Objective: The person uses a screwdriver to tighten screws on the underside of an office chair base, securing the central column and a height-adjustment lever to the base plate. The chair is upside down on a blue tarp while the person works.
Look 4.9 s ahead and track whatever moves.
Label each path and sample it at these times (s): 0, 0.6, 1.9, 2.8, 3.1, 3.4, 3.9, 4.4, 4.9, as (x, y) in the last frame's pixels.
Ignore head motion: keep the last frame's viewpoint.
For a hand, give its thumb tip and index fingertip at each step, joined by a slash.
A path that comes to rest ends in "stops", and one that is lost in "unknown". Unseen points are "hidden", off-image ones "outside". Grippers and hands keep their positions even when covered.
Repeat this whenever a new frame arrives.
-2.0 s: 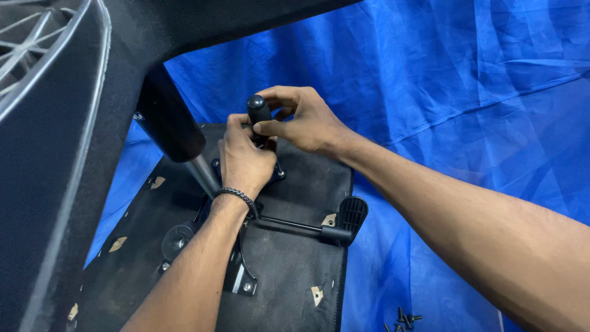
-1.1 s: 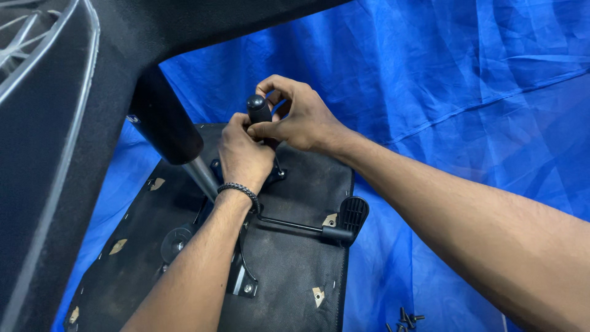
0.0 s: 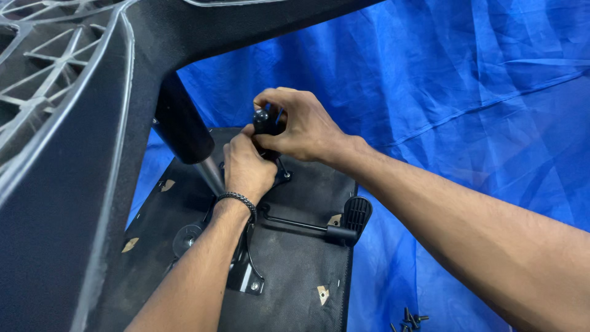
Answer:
black-handled screwdriver: (265, 127) (265, 120) (274, 127) (271, 129) (272, 131) (273, 131) (277, 138) (279, 141) (280, 144)
left hand: (272, 151)/(267, 136) (274, 148)/(267, 129) (275, 151)/(275, 135) (286, 148)/(280, 134) (286, 150)/(283, 143) (288, 145)/(284, 144) (291, 153)/(289, 144) (290, 156)/(291, 150) (291, 156)/(288, 152)
right hand: (260, 141)/(263, 114) (251, 134)/(271, 120) (265, 138)/(277, 120) (269, 134)/(283, 114) (265, 133)/(285, 118) (258, 134)/(280, 111) (287, 147)/(288, 124) (289, 146)/(294, 130) (277, 147)/(297, 134)

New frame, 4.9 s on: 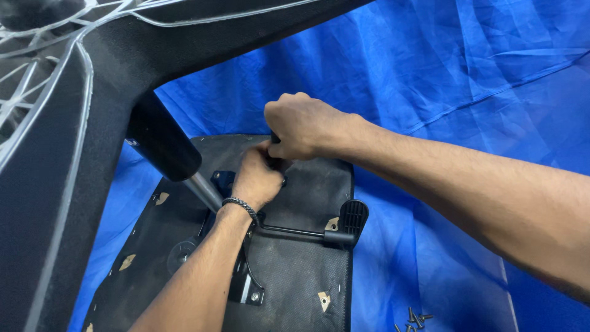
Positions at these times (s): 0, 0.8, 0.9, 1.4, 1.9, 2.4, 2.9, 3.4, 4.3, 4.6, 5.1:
black-handled screwdriver: (276, 148) (307, 142) (323, 140) (394, 193) (413, 258) (428, 295) (395, 309) stops
small metal screw: hidden hidden hidden hidden hidden hidden hidden hidden (133, 234) (117, 216) (184, 182)
left hand: (288, 160)/(285, 155) (293, 196)/(281, 165) (297, 201)/(282, 170) (312, 201)/(294, 189) (315, 269)/(304, 220) (297, 291)/(299, 222) (295, 305)/(302, 246) (189, 306)/(208, 296) (122, 248)/(124, 220) (123, 227)/(131, 210) (183, 185)/(185, 173)
right hand: (273, 153)/(292, 138) (307, 128)/(329, 119) (325, 127)/(344, 131) (410, 189)/(409, 186) (419, 269)/(435, 256) (448, 300)/(461, 285) (405, 322)/(419, 310) (414, 312)/(422, 305) (129, 245)/(156, 233) (101, 225)/(122, 209) (238, 250)/(249, 244)

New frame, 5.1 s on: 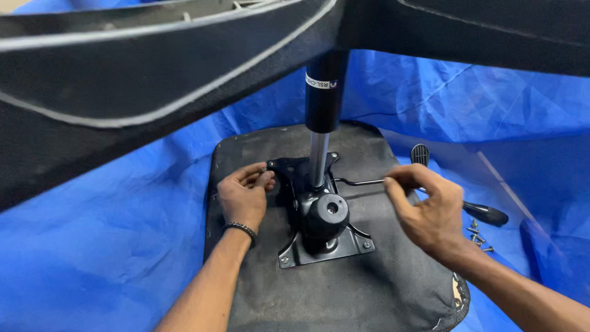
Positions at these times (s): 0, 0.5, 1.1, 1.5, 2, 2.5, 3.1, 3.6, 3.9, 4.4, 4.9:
black-handled screwdriver: (478, 211) (457, 205) (458, 185) (413, 167) (418, 185) (331, 249) (260, 270) (411, 240) (464, 219) (433, 220) (273, 172)
black five-legged chair base: (332, 23) (332, 23) (332, 23) (332, 23) (332, 23) (332, 23) (344, 14) (346, 11) (348, 3) (341, 40) (341, 40)
small metal screw: (267, 172) (268, 159) (271, 162) (273, 161) (275, 162) (268, 161) (264, 174) (265, 176) (261, 170) (265, 170) (271, 163)
left hand: (269, 173)/(265, 163) (270, 161)/(266, 152) (271, 166)/(269, 160) (270, 161)/(269, 155) (273, 164)/(272, 158) (267, 161)/(266, 154) (263, 176)/(264, 166) (261, 177)/(261, 171) (257, 176)/(257, 169) (264, 171)/(263, 163) (271, 164)/(271, 157)
right hand: (389, 180)/(391, 176) (465, 218)/(469, 204) (464, 188)/(477, 188) (415, 170)/(429, 162) (404, 177)/(422, 160) (339, 123)/(269, 150) (369, 16)/(327, 121) (511, 6)/(372, 90) outside/(397, 79) (492, 95)/(421, 159) (267, 159)/(268, 159)

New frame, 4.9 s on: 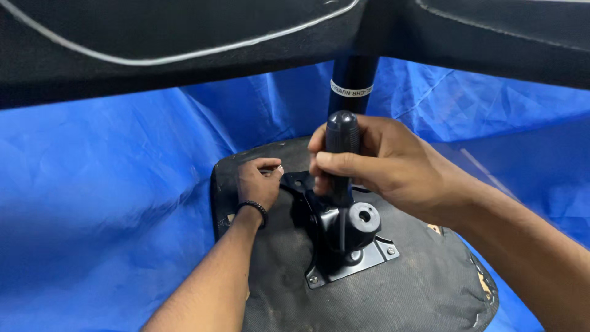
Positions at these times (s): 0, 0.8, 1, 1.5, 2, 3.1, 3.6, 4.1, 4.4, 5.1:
black-handled screwdriver: (342, 171) (294, 135) (291, 129) (293, 124) (289, 126) (281, 125) (270, 126) (276, 125) (274, 129) (272, 129)
right hand: (322, 158)/(314, 160) (289, 136)/(298, 109) (286, 128)/(292, 101) (291, 126)/(294, 100) (286, 129)/(287, 102) (280, 128)/(275, 100) (250, 128)/(262, 109) (257, 117)/(277, 107) (253, 122)/(270, 109) (261, 132)/(267, 117)

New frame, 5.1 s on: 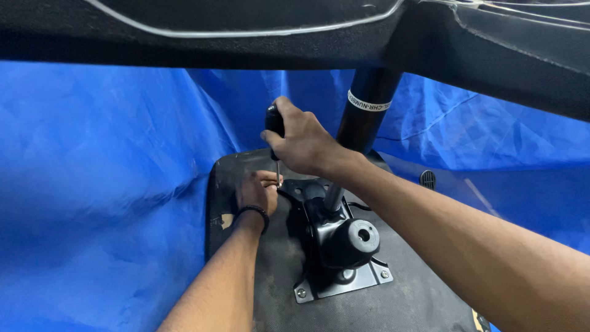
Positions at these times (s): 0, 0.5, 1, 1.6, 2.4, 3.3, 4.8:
black-handled screwdriver: (275, 135) (280, 135) (280, 135) (275, 140) (284, 155) (282, 154) (280, 151)
left hand: (276, 185)/(283, 179) (274, 183)/(275, 176) (278, 183)/(280, 176) (281, 186)/(280, 179) (293, 177)/(286, 172) (284, 180)/(292, 182) (290, 169)/(290, 180)
right hand: (263, 135)/(272, 121) (269, 132)/(281, 122) (264, 131)/(275, 113) (263, 130)/(279, 124) (257, 132)/(303, 146) (265, 132)/(293, 135) (271, 142)/(285, 134)

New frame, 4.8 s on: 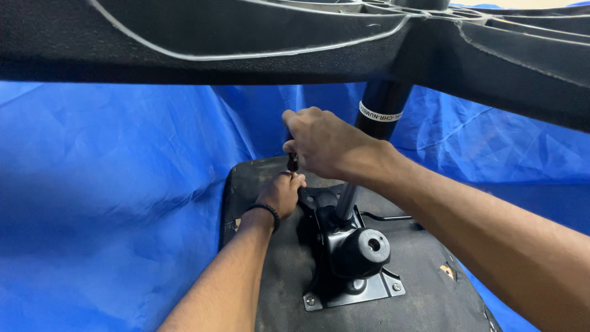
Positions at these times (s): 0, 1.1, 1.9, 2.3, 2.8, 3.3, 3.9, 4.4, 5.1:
left hand: (301, 176)/(301, 186) (294, 192)/(294, 188) (293, 182)/(296, 187) (290, 180)/(294, 186) (290, 182)/(297, 185) (286, 186)/(298, 182) (276, 195)/(296, 180) (276, 207)/(285, 190) (276, 205)/(288, 189)
right hand: (284, 148)/(297, 140) (273, 146)/(294, 142) (270, 151)/(305, 151) (281, 156)/(287, 142) (283, 153)/(280, 128) (284, 138)/(302, 143) (275, 145)/(297, 149) (280, 154)/(290, 144) (285, 152)/(299, 144)

